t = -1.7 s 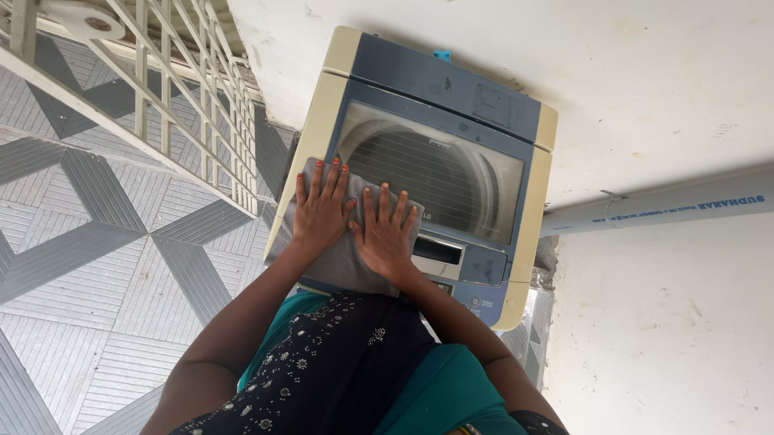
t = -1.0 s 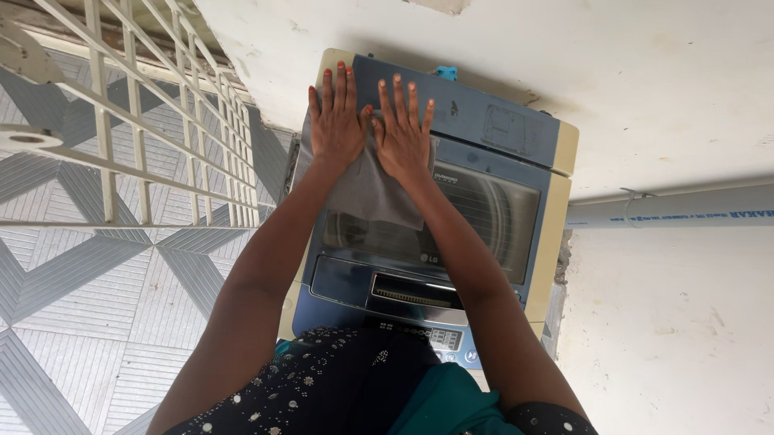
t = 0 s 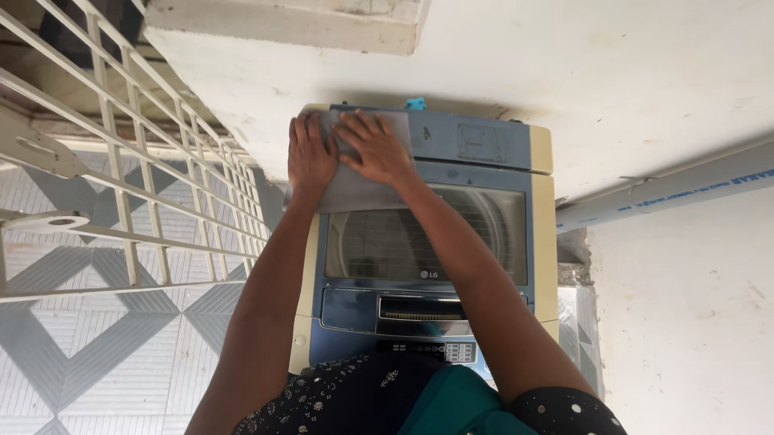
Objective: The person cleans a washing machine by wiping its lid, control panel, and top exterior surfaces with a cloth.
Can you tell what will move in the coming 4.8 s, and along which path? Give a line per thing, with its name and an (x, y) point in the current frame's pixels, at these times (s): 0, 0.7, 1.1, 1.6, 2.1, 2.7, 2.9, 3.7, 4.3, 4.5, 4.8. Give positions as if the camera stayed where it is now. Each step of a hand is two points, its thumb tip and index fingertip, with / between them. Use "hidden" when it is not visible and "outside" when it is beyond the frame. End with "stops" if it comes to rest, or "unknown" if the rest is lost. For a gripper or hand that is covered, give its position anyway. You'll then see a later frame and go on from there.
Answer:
grey cleaning cloth: (351, 163) (492, 181) (396, 164) (384, 124) (511, 137) (527, 215) (480, 203) (450, 259) (462, 282) (388, 284) (372, 287)
left hand: (330, 136)/(313, 115) (344, 172)/(308, 141) (334, 164)/(300, 142) (326, 158)/(295, 137) (327, 159)/(296, 138) (349, 228)/(318, 197) (350, 238)/(320, 213) (347, 229)/(320, 202) (340, 228)/(318, 202) (336, 238)/(313, 212) (329, 271)/(315, 241)
right hand: (340, 161)/(338, 129) (494, 169)/(509, 151) (358, 165)/(367, 133) (343, 117)/(351, 87) (496, 121)/(517, 99) (505, 202)/(525, 178) (438, 193)/(455, 166) (409, 267)/(416, 233) (421, 284)/(446, 257) (347, 295)/(364, 261) (361, 288)/(363, 261)

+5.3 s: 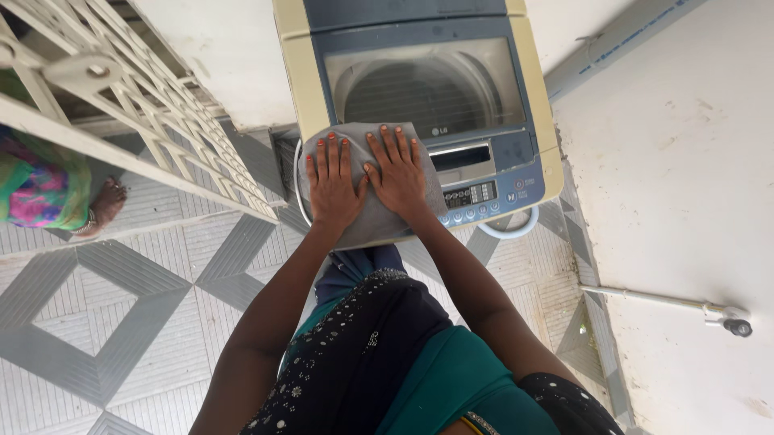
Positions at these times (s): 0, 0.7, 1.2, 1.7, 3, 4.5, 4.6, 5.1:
grey cleaning cloth: (369, 184) (318, 45) outside (303, 37) (331, 199) (297, 84) (282, 63) (315, 35)
left hand: (366, 178)/(342, 141) (307, 26)/outside outside (286, 34)/outside (319, 238)/(294, 210) (251, 85)/(223, 85) (247, 86)/(231, 94) (241, 84)/(242, 101)
right hand: (366, 165)/(370, 135) (306, 9)/outside outside (286, 31)/outside (320, 236)/(310, 208) (285, 90)/(271, 56) (262, 68)/(248, 32) (324, 42)/outside

